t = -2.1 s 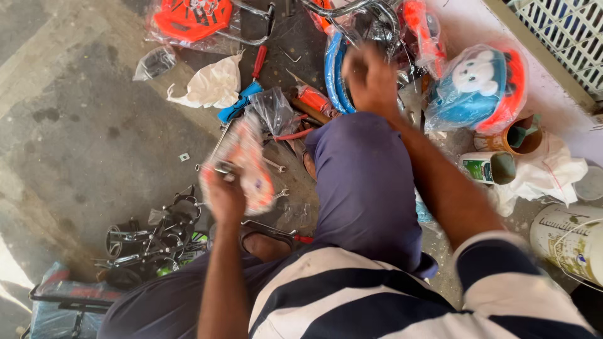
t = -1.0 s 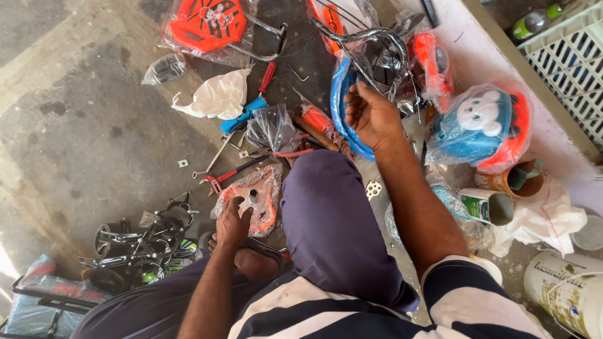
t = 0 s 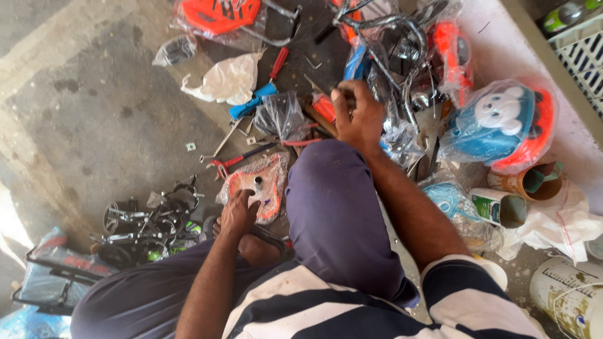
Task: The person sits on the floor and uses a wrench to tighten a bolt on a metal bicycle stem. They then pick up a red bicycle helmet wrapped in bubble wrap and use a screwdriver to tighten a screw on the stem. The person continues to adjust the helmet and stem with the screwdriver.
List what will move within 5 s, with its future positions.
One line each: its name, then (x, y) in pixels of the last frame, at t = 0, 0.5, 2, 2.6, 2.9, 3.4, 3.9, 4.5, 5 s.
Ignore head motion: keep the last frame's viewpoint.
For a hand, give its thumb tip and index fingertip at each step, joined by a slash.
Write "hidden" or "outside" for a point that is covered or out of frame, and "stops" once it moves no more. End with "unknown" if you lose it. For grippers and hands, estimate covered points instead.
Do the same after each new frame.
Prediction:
black bicycle handlebar in plastic wrap: (391, 49) (392, 79) (392, 79) (392, 79) hidden hidden hidden hidden hidden
blue curved mudguards in plastic wrap: (356, 71) (347, 116) stops
left hand: (258, 204)/(252, 194) (240, 207)/(231, 197) (272, 272)/(270, 247) (273, 260)/(274, 255) (264, 260)/(266, 249) (299, 250)/(297, 248) (298, 232)/(297, 229) (237, 253)/(220, 239) (217, 288)/(217, 284)
right hand: (333, 93)/(339, 88) (363, 168)/(366, 163) (370, 234)/(369, 227) (369, 228)/(369, 220) (366, 221)/(367, 212) (294, 207)/(287, 189) (274, 211)/(266, 193) (270, 214)/(264, 193) (273, 218)/(267, 196)

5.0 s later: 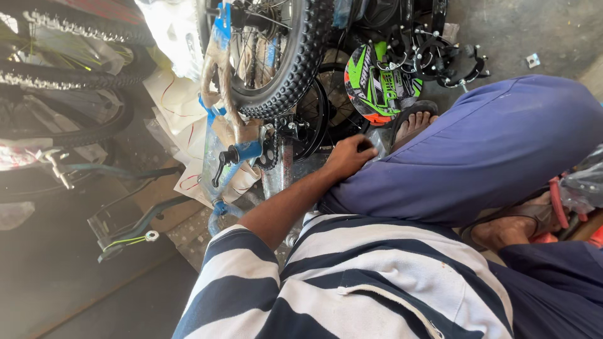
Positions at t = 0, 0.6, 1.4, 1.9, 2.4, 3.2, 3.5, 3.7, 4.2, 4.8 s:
left hand: (377, 152)/(371, 147) (368, 162)/(363, 152) (352, 134)/(355, 138) (571, 53)/(562, 47) (583, 188)/(598, 171) (591, 185)/(587, 165) outside outside outside (584, 33)/(579, 54)
right hand: (494, 199)/(506, 180) (518, 202)/(533, 182) outside outside outside outside outside outside outside outside

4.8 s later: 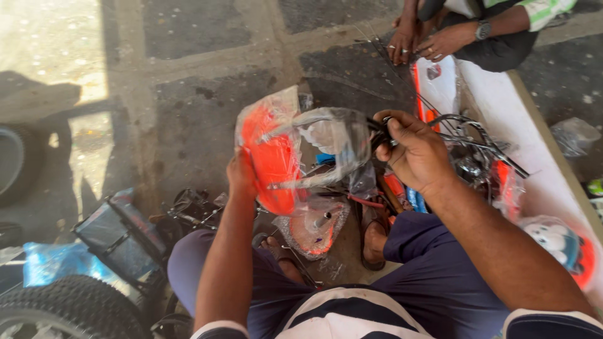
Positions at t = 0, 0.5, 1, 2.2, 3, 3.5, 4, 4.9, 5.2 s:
orange bicycle saddle in bubble wrap with metal post: (313, 227) (313, 227) (313, 227) (313, 227) (315, 196) (329, 222) (316, 205) (280, 175) (286, 176)
orange backrest on metal frame in plastic wrap: (297, 155) (260, 225) (233, 188) (251, 173) (259, 172) (260, 237) (303, 253) (274, 212) (273, 214)
silver open-ended wrench: hidden hidden hidden (339, 211) (339, 211) hidden hidden hidden (316, 264)
left hand: (235, 146)/(248, 151) (288, 199)/(281, 156) (285, 197)/(273, 163) (281, 203)/(275, 186) (288, 212)/(276, 190) (292, 239)/(283, 214) (290, 215)/(295, 190) (282, 176)/(273, 162) (288, 183)/(284, 172)
right hand: (395, 121)/(381, 118) (294, 163)/(286, 162) (295, 184)/(296, 187) (289, 210)/(292, 199) (298, 207)/(331, 170) (333, 180)/(318, 174) (340, 188)/(322, 164) (313, 245)/(306, 243) (324, 267)/(319, 263)

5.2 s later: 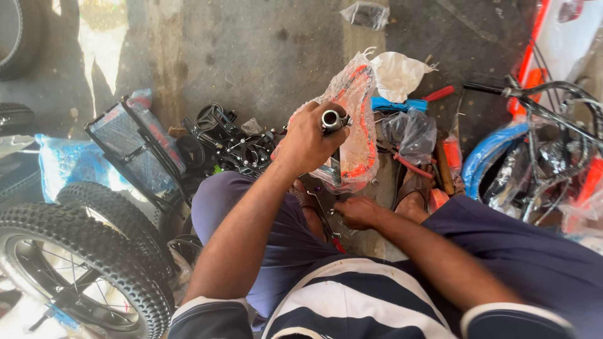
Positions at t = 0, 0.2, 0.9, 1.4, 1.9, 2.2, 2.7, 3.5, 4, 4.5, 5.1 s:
orange bicycle saddle in bubble wrap with metal post: (344, 122) (350, 136) (358, 132) (360, 130) (360, 137) (355, 131) (358, 129) (357, 135) (363, 139) stops
orange backrest on metal frame in plastic wrap: (325, 171) (293, 157) (300, 163) (302, 162) (300, 162) (299, 161) stops
silver open-ended wrench: (337, 209) (345, 205) (394, 178) (397, 190) (410, 142) (409, 164) (424, 130) (407, 141) (400, 135) (417, 146) (407, 135)
left hand: (345, 132)/(341, 116) (355, 146)/(351, 128) (367, 167)/(367, 143) (365, 167)/(368, 139) (365, 169)/(370, 147) (365, 165)/(365, 143) (366, 171)/(369, 144) (364, 174)/(369, 149) (363, 178)/(369, 152) stops
right hand: (349, 218)/(343, 212) (376, 206)/(367, 198) (378, 172)/(384, 162) (381, 179)/(385, 171) (390, 145)/(388, 142) (394, 157)/(391, 153) (431, 117)/(420, 122) (397, 130)/(392, 138) (411, 119)/(401, 127) (410, 139)/(405, 141) (419, 115)/(406, 130)

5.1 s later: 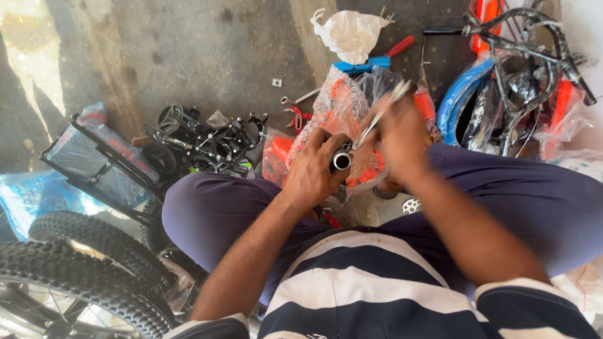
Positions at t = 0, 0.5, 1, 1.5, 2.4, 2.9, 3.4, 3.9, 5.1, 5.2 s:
silver open-ended wrench: (382, 113) (399, 97) (390, 116) (390, 128) (385, 135) (409, 102) (392, 120) (379, 148) (401, 131) (377, 161)
right hand: (389, 93)/(379, 110) (403, 87)/(391, 103) (396, 101)/(386, 112) (383, 128)/(376, 138) (370, 124)/(364, 134) (410, 95)/(394, 112) (396, 107)/(383, 119) (374, 146)/(369, 146) (390, 136)/(381, 139) (365, 165)/(365, 161)

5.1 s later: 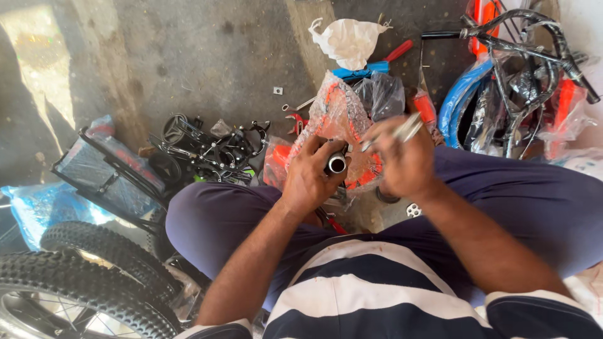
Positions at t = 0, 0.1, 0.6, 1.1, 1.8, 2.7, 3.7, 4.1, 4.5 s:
silver open-ended wrench: (394, 133) (371, 164) (367, 156) (376, 121) (371, 147) (372, 128) (367, 163) (384, 136) (416, 86)
right hand: (382, 138)/(375, 141) (358, 169)/(359, 164) (353, 157)/(356, 151) (378, 105)/(370, 120) (358, 148)/(356, 147) (367, 121)/(358, 137) (360, 156)/(360, 148) (378, 138)/(370, 136) (424, 82)/(411, 94)

